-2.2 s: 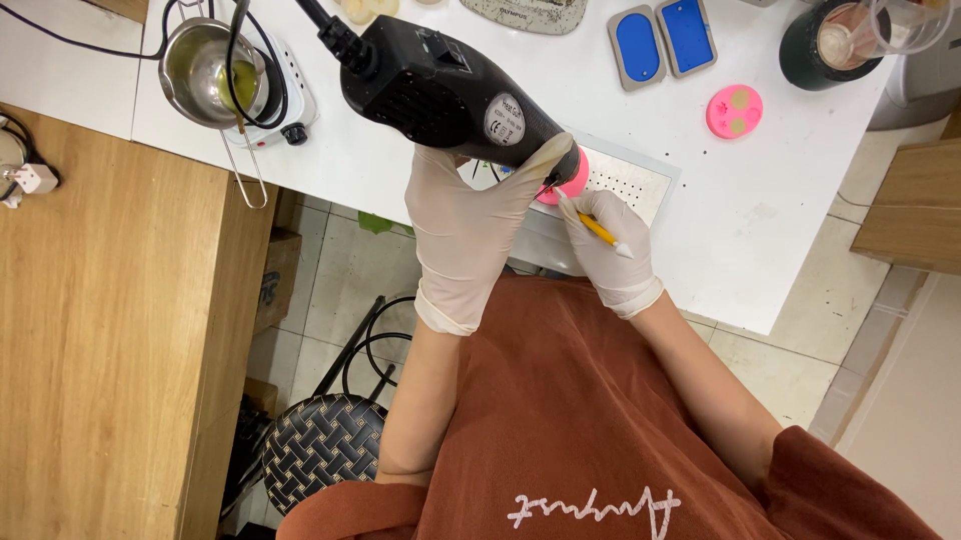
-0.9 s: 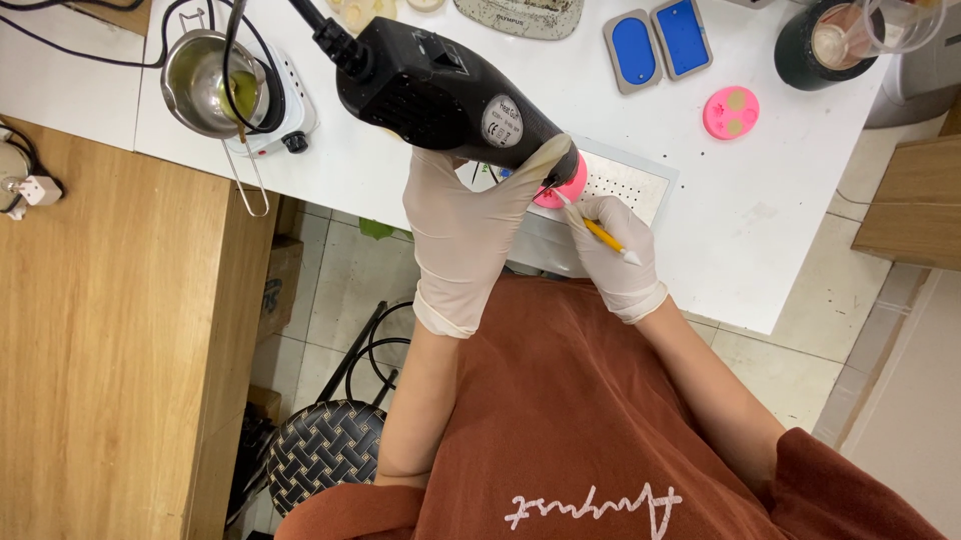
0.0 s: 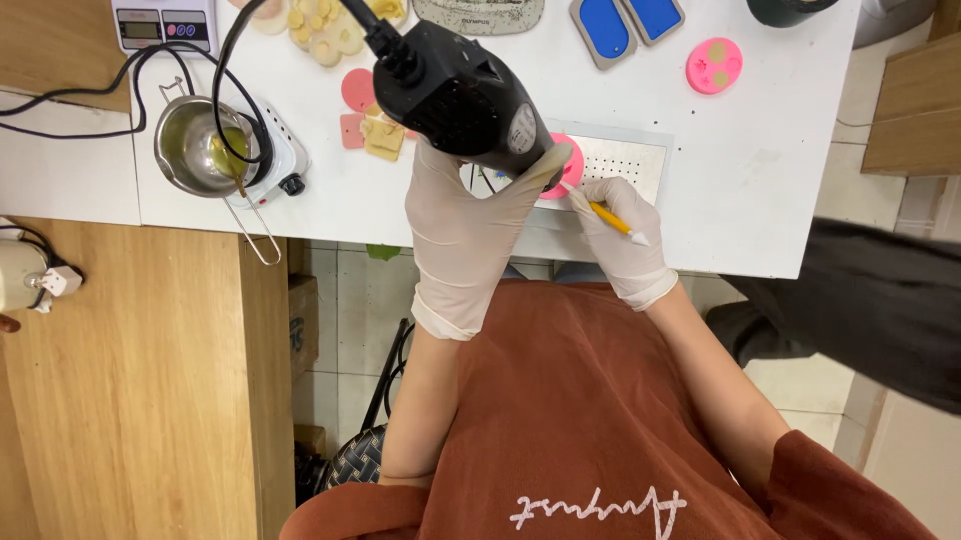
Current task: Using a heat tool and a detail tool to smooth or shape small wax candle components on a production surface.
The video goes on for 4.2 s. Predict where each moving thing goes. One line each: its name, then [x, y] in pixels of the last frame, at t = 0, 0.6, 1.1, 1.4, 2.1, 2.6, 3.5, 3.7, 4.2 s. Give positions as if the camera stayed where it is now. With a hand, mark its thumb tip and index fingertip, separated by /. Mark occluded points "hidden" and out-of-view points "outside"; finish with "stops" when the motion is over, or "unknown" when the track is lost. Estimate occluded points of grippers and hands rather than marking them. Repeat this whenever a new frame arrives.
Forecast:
black heat gun: [468, 105] [508, 98] [525, 96] [536, 99] [521, 94] stops
left hand: [563, 152]/[503, 122] [596, 165]/[535, 110] [598, 171]/[545, 117] [597, 172]/[545, 115] [583, 161]/[533, 112] [586, 159]/[533, 108] [578, 155]/[529, 117] stops

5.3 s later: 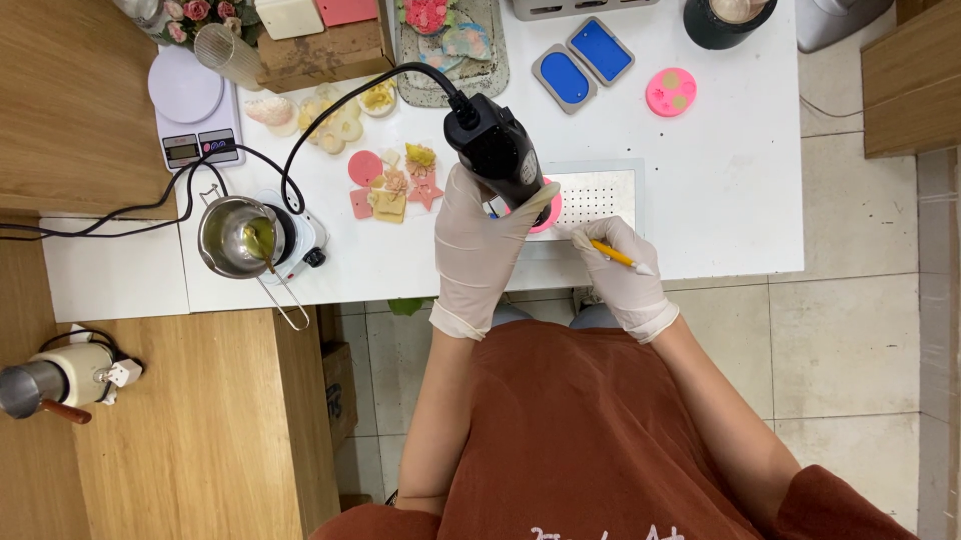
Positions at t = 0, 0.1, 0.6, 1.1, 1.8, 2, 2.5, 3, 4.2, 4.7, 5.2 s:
yellow sculpting tool with white tips: [607, 251] [606, 249] [624, 226] [620, 223] [600, 214] stops
right hand: [575, 234]/[582, 240] [575, 234]/[581, 239] [598, 212]/[596, 224] [593, 212]/[587, 221] [566, 202]/[570, 218] stops

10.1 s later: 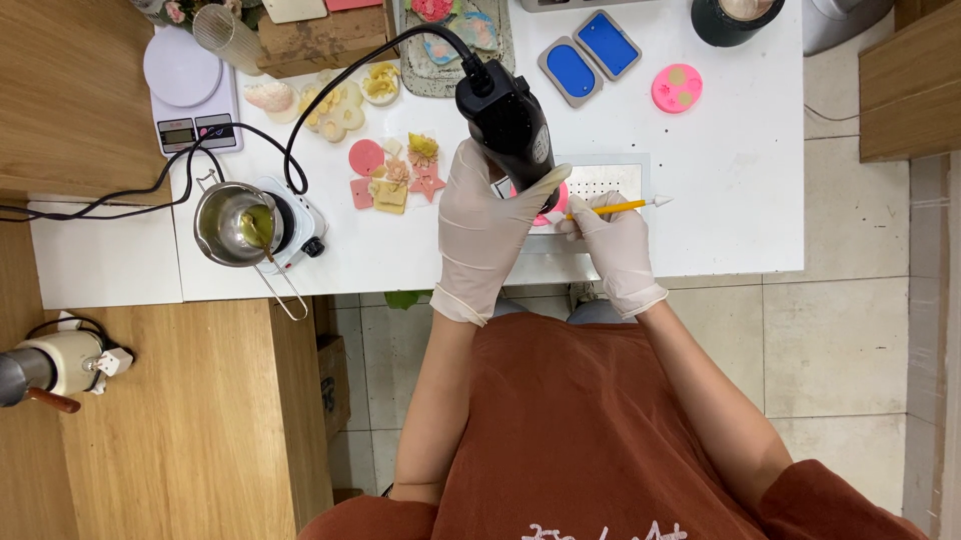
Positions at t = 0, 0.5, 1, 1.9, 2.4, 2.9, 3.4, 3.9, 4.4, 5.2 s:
black heat gun: [508, 129] [508, 130] [505, 130] [504, 132] [502, 132] [501, 131] [500, 132] [501, 134] [500, 141] [498, 157]
yellow sculpting tool with white tips: [607, 210] [608, 213] [611, 211] [614, 219] [611, 223] [608, 223] [614, 222] [614, 224] [608, 231] [610, 212]
right hand: [575, 198]/[577, 213] [571, 205]/[578, 215] [578, 202]/[580, 215] [579, 206]/[586, 214] [573, 211]/[582, 218] [569, 214]/[578, 218] [574, 213]/[585, 216] [577, 214]/[584, 218] [571, 222]/[578, 223] [584, 201]/[582, 215]

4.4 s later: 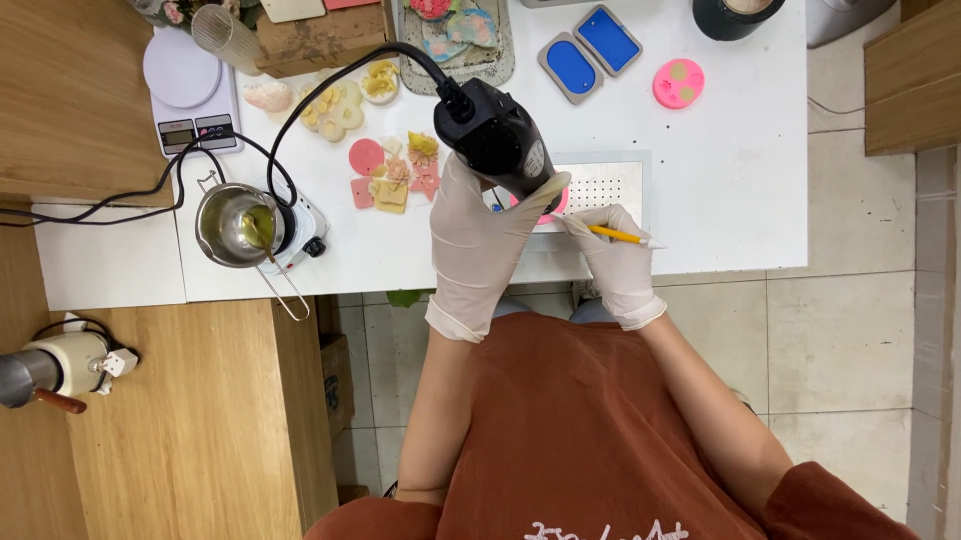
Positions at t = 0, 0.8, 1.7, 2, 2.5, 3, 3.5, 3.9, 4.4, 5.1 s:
black heat gun: [497, 143] [496, 159] [432, 208] [440, 201] [445, 193] [449, 194] [448, 187] [453, 178] stops
yellow sculpting tool with white tips: [607, 231] [609, 212] [575, 188] [569, 193] [572, 188] [581, 183] stops
left hand: [562, 183]/[509, 146] [559, 192]/[508, 157] [501, 213]/[453, 208] [509, 215]/[455, 210] [511, 213]/[454, 207] [511, 215]/[455, 209] [512, 208]/[454, 203] [515, 202]/[455, 192] stops
right hand: [569, 222]/[577, 223] [583, 201]/[580, 215] [537, 197]/[546, 208] [530, 202]/[544, 214] [532, 200]/[544, 210] [541, 192]/[555, 206] [542, 187]/[548, 191] [543, 183]/[553, 196] stops

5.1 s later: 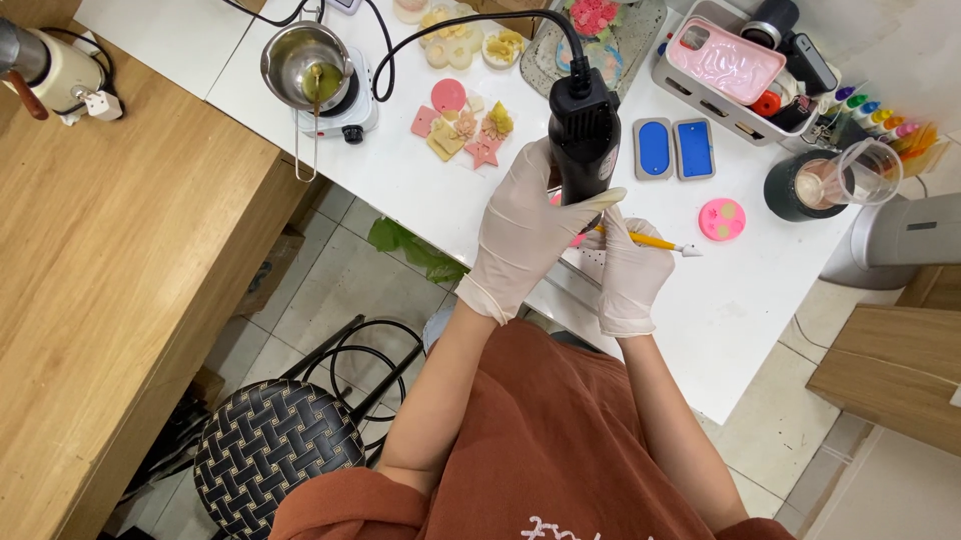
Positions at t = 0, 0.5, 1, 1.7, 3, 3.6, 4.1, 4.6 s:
black heat gun: [584, 141] [585, 141] [585, 140] [584, 139] [584, 140] [584, 140] [574, 147] [523, 166]
yellow sculpting tool with white tips: [638, 239] [638, 239] [639, 238] [635, 238] [627, 235] [637, 236] [700, 236] [703, 243]
left hand: [615, 200]/[574, 155] [616, 199]/[574, 155] [615, 199]/[574, 155] [616, 198]/[574, 152] [615, 199]/[575, 152] [615, 198]/[573, 154] [615, 204]/[568, 171] [577, 198]/[558, 141]
right hand: [612, 208]/[606, 224] [610, 208]/[604, 226] [612, 206]/[605, 226] [610, 207]/[604, 227] [603, 212]/[598, 228] [615, 208]/[609, 224] [682, 201]/[663, 222] [688, 208]/[667, 227]

